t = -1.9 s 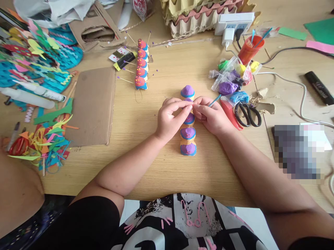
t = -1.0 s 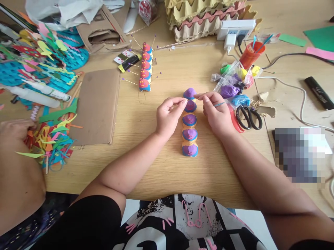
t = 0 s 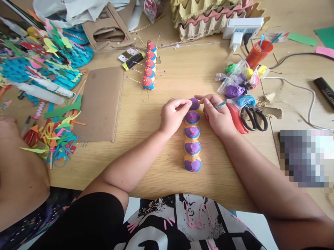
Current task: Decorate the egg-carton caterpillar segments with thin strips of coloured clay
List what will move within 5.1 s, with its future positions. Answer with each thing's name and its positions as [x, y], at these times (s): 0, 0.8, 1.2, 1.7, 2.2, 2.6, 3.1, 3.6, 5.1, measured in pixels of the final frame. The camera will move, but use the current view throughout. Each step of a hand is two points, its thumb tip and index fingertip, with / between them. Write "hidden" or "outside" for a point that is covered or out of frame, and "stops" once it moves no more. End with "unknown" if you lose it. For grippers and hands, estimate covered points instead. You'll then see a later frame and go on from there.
thin blue clay tool: [220, 105] [219, 105] [224, 103] [223, 104] [218, 113] [215, 115] [214, 115] [218, 110] [224, 103]
left hand: [191, 102]/[192, 103] [192, 102]/[190, 103] [193, 103]/[190, 101] [192, 100]/[189, 99] [196, 103]/[194, 100] [197, 105]/[193, 102] [195, 103]/[193, 104] [197, 104]/[194, 106] [186, 99]/[186, 97]
right hand: [203, 97]/[200, 105] [203, 97]/[200, 105] [206, 94]/[203, 101] [202, 96]/[203, 102] [197, 104]/[195, 104] [198, 106]/[193, 105] [195, 107]/[193, 105] [197, 104]/[198, 113] [199, 101]/[202, 106]

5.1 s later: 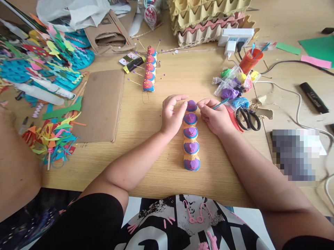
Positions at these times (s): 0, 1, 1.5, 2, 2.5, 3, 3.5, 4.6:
thin blue clay tool: [220, 103] [222, 105] [220, 106] [216, 109] [219, 106] stops
left hand: [185, 100]/[185, 99] [186, 101]/[187, 101] [192, 103]/[193, 104] [198, 107]/[196, 108] [195, 104]/[194, 105] [191, 101]/[193, 103] [196, 105]/[195, 106] [196, 106]/[196, 105]
right hand: [198, 102]/[200, 107] [202, 98]/[200, 111] [202, 98]/[200, 114] [199, 102]/[201, 118] [197, 103]/[199, 109] stops

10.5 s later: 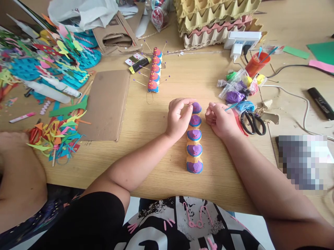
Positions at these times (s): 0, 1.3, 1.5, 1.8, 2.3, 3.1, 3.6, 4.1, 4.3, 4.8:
thin blue clay tool: [231, 107] [223, 110] [222, 111] [224, 109] [228, 107] [228, 106] [226, 107] stops
left hand: [192, 104]/[194, 102] [204, 111]/[202, 109] [203, 110]/[201, 111] [201, 108]/[199, 109] [198, 105]/[198, 106] [200, 109]/[202, 108] [200, 109]/[203, 106] [201, 109]/[201, 107] stops
right hand: [208, 100]/[209, 114] [205, 103]/[207, 119] [205, 104]/[208, 119] [205, 105]/[204, 114] [204, 103]/[206, 111] [206, 102]/[206, 109] [205, 104]/[206, 111] [203, 106]/[203, 112] stops

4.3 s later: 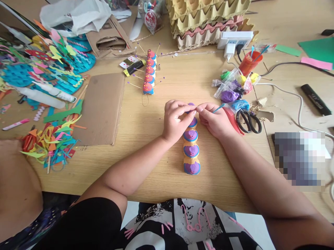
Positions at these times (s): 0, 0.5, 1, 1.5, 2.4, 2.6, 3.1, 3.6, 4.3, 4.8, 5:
thin blue clay tool: [218, 108] [220, 108] [219, 107] [218, 108] [223, 107] [223, 106] [224, 106] [223, 106] [222, 106] [219, 109] [215, 110]
left hand: [195, 109]/[195, 108] [195, 109]/[195, 108] [194, 108]/[194, 106] [196, 110]/[196, 108] [189, 106]/[191, 102] [189, 106]/[190, 103] [189, 105]/[190, 103] [189, 106]/[191, 103] [190, 106]/[192, 105] [195, 109]/[196, 109] [197, 111]/[197, 109]
right hand: [197, 106]/[197, 113] [198, 105]/[197, 113] [196, 106]/[197, 112] [197, 106]/[198, 113] [201, 102]/[209, 114] [200, 106]/[202, 111] [202, 103]/[204, 112] [201, 104]/[202, 111] [199, 104]/[201, 112] [202, 102]/[201, 118] [198, 105]/[205, 121]

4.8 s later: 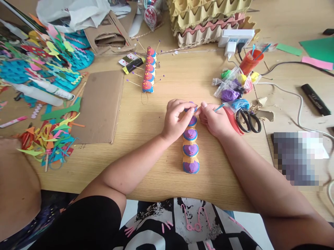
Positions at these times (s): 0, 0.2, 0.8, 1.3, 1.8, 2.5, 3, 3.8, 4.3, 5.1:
right hand: [202, 101]/[200, 117] [198, 104]/[204, 120] [197, 105]/[198, 111] [197, 106]/[199, 111] [197, 107]/[199, 112] [198, 106]/[198, 111] [196, 108]/[198, 110] stops

